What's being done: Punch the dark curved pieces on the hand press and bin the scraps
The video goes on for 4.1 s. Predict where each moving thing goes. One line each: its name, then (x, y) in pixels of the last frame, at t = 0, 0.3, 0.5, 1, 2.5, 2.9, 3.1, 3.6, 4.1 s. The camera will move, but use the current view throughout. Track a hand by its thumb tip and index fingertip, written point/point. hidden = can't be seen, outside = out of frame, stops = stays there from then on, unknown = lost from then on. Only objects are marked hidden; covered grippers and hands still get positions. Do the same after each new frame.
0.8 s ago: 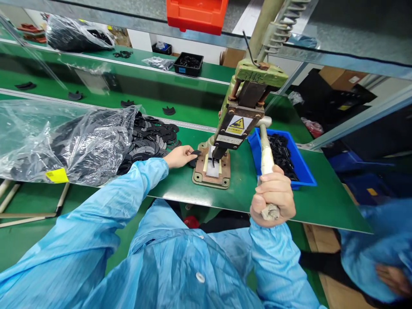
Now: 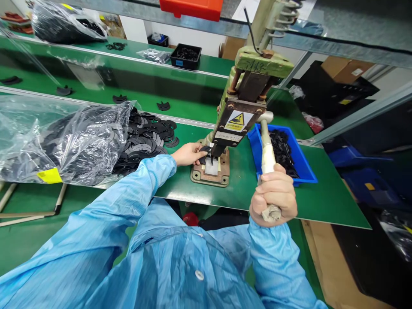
tape-wrapped press lever: (268, 156) (268, 157) (267, 157) (267, 156) (365, 112) stops
dark curved piece: (204, 152) (205, 153) (204, 152) (203, 153) (202, 186) (200, 191) (205, 195) (203, 170) (192, 109)
black clip with curved piece: (212, 159) (212, 159) (212, 159) (212, 159) (217, 187) (209, 187) (209, 190) (208, 170) (192, 110)
left hand: (208, 154)/(203, 155) (207, 154)/(202, 156) (209, 155)/(202, 156) (209, 154)/(204, 157) (218, 183)/(207, 187) (209, 177)/(200, 176) (211, 181)/(199, 187) (202, 163)/(193, 167) (196, 117)/(193, 121)
right hand: (254, 193)/(260, 199) (256, 194)/(261, 200) (256, 194)/(260, 199) (254, 194)/(260, 200) (213, 187)/(213, 186) (213, 190)/(212, 185) (213, 192)/(211, 187) (228, 187)/(230, 178) (237, 188)/(235, 185)

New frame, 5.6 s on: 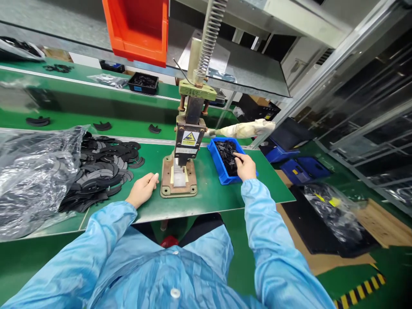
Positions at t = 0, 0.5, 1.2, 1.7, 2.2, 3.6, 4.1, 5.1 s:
tape-wrapped press lever: (241, 130) (241, 130) (241, 130) (227, 151) (215, 161) stops
small black clip: hidden (188, 198) (173, 172) (178, 169) (177, 169) (177, 168) (177, 168) hidden
dark curved piece: hidden hidden hidden hidden hidden (149, 163) (171, 162) (176, 168)
left hand: (157, 175)/(156, 184) (183, 207)/(184, 193) (168, 175)/(171, 173) (171, 171)/(177, 171) (169, 169)/(173, 168) (154, 169)/(150, 168) (174, 167)/(166, 163) (183, 168)/(178, 168)
right hand: (232, 158)/(233, 154) (192, 202)/(195, 183) (213, 173)/(222, 153) (233, 157)/(232, 159) (210, 192)/(212, 195) stops

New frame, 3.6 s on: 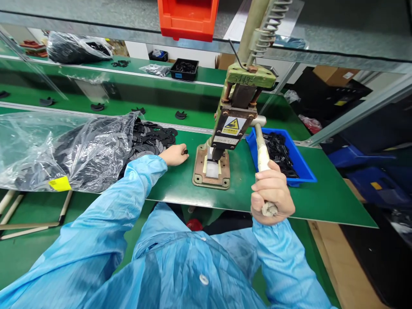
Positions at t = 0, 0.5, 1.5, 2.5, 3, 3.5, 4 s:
dark curved piece: (185, 152) (206, 153) (210, 160) (212, 163) stops
dark curved piece: hidden hidden hidden hidden (182, 157) (195, 159) (204, 158)
left hand: (189, 158)/(185, 156) (209, 159)/(201, 154) (218, 161)/(213, 160) (161, 160)/(168, 153) (181, 158)/(183, 157) (199, 159)/(194, 157) (209, 158)/(204, 159)

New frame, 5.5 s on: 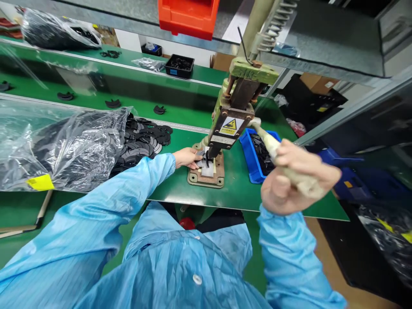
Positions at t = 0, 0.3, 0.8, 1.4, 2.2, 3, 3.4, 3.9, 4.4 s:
tape-wrapped press lever: (278, 153) (323, 119) stops
dark curved piece: (207, 161) (205, 163) (212, 186) (204, 191) (208, 191) (210, 194) (188, 151) (189, 120) (189, 120)
dark curved piece: (200, 159) (194, 162) (195, 185) (201, 195) (209, 194) (211, 193) (188, 151) (189, 120) (189, 120)
left hand: (204, 159)/(202, 159) (203, 162)/(196, 163) (211, 182)/(203, 184) (208, 179)/(196, 183) (210, 180)/(199, 188) (212, 182)/(204, 184) (189, 147)/(185, 150) (191, 132)/(189, 133) (189, 169)/(184, 179)
right hand: (277, 174)/(295, 158) (265, 151)/(281, 136) (205, 185)/(208, 184) (209, 190)/(208, 187) (210, 189)/(211, 186) (212, 192)/(211, 188) (232, 184)/(232, 178) (232, 184)/(230, 182) (263, 165)/(264, 166)

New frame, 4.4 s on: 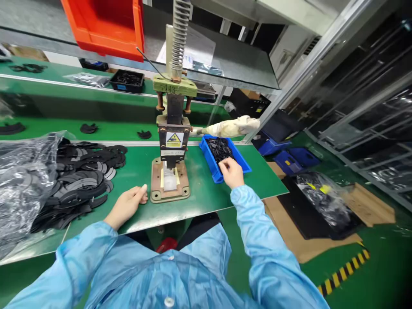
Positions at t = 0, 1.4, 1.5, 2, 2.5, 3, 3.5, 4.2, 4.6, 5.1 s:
tape-wrapped press lever: (229, 128) (229, 128) (229, 128) (229, 128) (208, 150) (200, 162) stops
small black clip: hidden (163, 214) (163, 215) (148, 187) (162, 174) (157, 173) (160, 172) (160, 172) hidden hidden
left hand: (148, 186)/(145, 197) (172, 218)/(171, 208) (172, 215)/(170, 211) (159, 178)/(154, 176) (164, 173)/(167, 173) (157, 173)/(160, 171) (112, 175)/(106, 168) (119, 172)/(118, 166) (83, 207)/(88, 197) (95, 201)/(100, 196)
right hand: (218, 164)/(220, 164) (180, 213)/(174, 206) (179, 214)/(172, 207) (214, 164)/(218, 143) (214, 156)/(219, 160) (199, 194)/(204, 198) (199, 194)/(203, 197) stops

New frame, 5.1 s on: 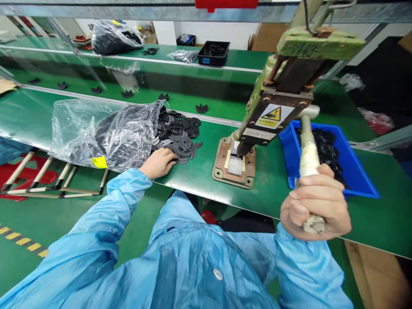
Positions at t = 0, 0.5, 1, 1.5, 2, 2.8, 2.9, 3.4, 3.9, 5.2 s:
dark curved piece: hidden hidden hidden hidden hidden (210, 160) (219, 157) (236, 157) (238, 157) (242, 159)
left hand: (175, 162)/(178, 160) (200, 168)/(201, 163) (179, 170)/(176, 157) (193, 173)/(193, 163) (201, 172)/(199, 164) (214, 148)/(209, 152) (222, 147)/(217, 149) (238, 154)/(229, 155) (242, 154)/(237, 151) (205, 170)/(205, 163)

